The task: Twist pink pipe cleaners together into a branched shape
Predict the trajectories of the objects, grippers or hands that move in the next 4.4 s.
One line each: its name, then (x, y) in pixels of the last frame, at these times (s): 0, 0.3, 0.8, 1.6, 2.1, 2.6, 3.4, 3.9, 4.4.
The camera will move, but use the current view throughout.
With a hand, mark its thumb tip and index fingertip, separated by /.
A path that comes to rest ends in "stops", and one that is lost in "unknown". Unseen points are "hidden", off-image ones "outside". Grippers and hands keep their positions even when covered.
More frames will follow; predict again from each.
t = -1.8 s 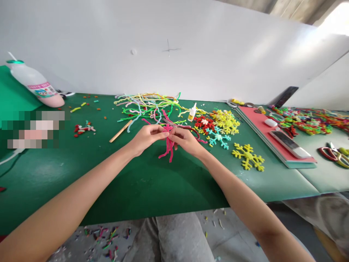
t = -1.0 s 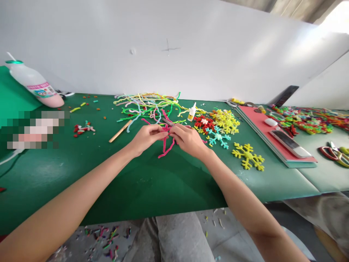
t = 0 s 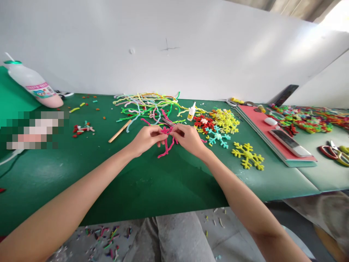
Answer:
left hand: (170, 136)/(165, 139) (171, 136)/(168, 138) (171, 135)/(169, 137) (169, 137)/(168, 140) (169, 139)/(168, 140) (171, 137)/(167, 139) (169, 140)/(166, 142) (171, 142)/(163, 147) (169, 135)/(167, 140)
right hand: (171, 132)/(173, 136) (171, 132)/(174, 137) (169, 134)/(172, 136) (170, 135)/(167, 134) (170, 136)/(168, 135) (169, 132)/(172, 136) (170, 138)/(167, 141) (169, 142)/(174, 144) (171, 135)/(169, 133)

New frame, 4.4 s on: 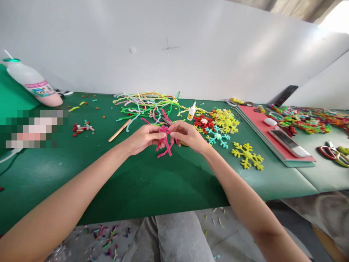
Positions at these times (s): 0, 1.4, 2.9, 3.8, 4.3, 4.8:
right hand: (171, 134)/(169, 132) (170, 136)/(179, 140) (172, 130)/(175, 138) (171, 129)/(174, 138) (170, 134)/(171, 140) (169, 131)/(174, 140)

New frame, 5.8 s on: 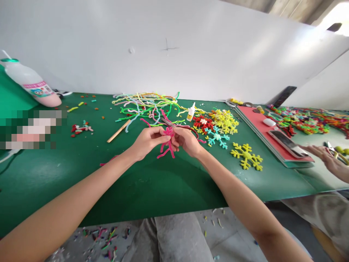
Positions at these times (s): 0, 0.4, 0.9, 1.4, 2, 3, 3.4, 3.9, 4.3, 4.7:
left hand: (172, 138)/(167, 139) (171, 137)/(163, 140) (168, 138)/(164, 142) (172, 140)/(164, 142) (171, 138)/(164, 140) (170, 134)/(165, 139) (170, 134)/(169, 135) (166, 132)/(166, 134) (168, 132)/(165, 136) (166, 129)/(166, 134)
right hand: (173, 129)/(174, 142) (172, 130)/(176, 141) (170, 137)/(179, 141) (169, 135)/(170, 137) (172, 130)/(174, 139) (171, 132)/(176, 138) (169, 133)/(174, 139) (167, 134)/(169, 138) (167, 135)/(168, 138) (165, 139)/(168, 142)

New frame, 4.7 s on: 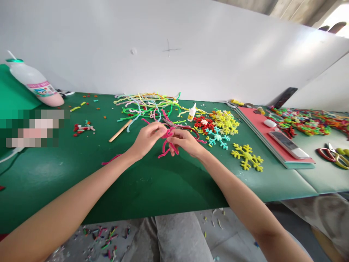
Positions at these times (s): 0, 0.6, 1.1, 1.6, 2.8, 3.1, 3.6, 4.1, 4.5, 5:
left hand: (168, 129)/(167, 134) (170, 137)/(170, 136) (167, 140)/(169, 140) (171, 137)/(164, 140) (169, 136)/(165, 141) (170, 136)/(167, 140) (166, 140)/(169, 139) (167, 134)/(166, 136) (168, 138)/(168, 132) (166, 140)/(165, 141)
right hand: (166, 139)/(170, 142) (171, 134)/(175, 141) (169, 139)/(170, 142) (169, 136)/(173, 139) (171, 137)/(174, 137) (169, 137)/(174, 137) (170, 136)/(176, 137) (171, 135)/(177, 136) (172, 135)/(176, 136) (171, 137)/(176, 138)

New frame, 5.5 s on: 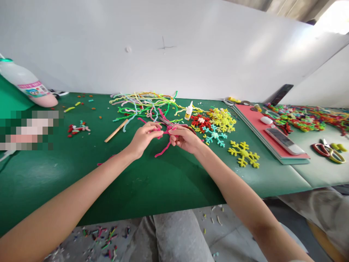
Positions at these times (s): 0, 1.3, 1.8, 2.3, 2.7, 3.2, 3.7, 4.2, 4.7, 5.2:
pink pipe cleaner branched bundle: (164, 132) (162, 133) (165, 134) (163, 136) (162, 137) (163, 137) (160, 139) (157, 134) (159, 139) (160, 137)
left hand: (163, 131)/(160, 137) (163, 132)/(160, 135) (161, 137)/(165, 134) (158, 137)/(160, 136) (158, 138)/(159, 139) (162, 138)/(160, 140) (165, 136)/(159, 147) (162, 133)/(159, 138) (161, 140)/(159, 142) (159, 138)/(158, 139)
right hand: (169, 132)/(175, 133) (170, 132)/(176, 132) (169, 134)/(176, 134) (168, 134)/(175, 134) (168, 134)/(174, 134) (167, 134)/(173, 135) (168, 136)/(174, 137) (168, 133)/(173, 135) (166, 138)/(170, 142) (166, 134)/(169, 141)

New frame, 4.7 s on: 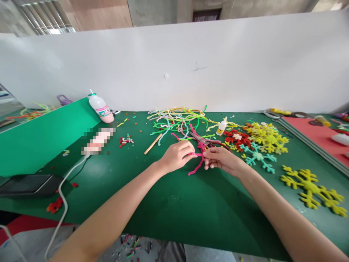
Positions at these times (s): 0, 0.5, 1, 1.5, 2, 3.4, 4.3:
pink pipe cleaner branched bundle: (194, 154) (195, 152) (193, 150) (190, 149) (191, 144) (190, 147) (191, 149)
left hand: (197, 156)/(194, 157) (195, 153)/(193, 154) (192, 151)/(192, 152) (197, 150)/(192, 154) (198, 149)/(195, 143) (196, 148)/(192, 152) (192, 149)/(192, 152)
right hand: (201, 154)/(205, 159) (202, 151)/(204, 157) (205, 151)/(203, 150) (204, 151)/(206, 153) (205, 148)/(209, 154) (205, 149)/(209, 155) (205, 151)/(207, 154)

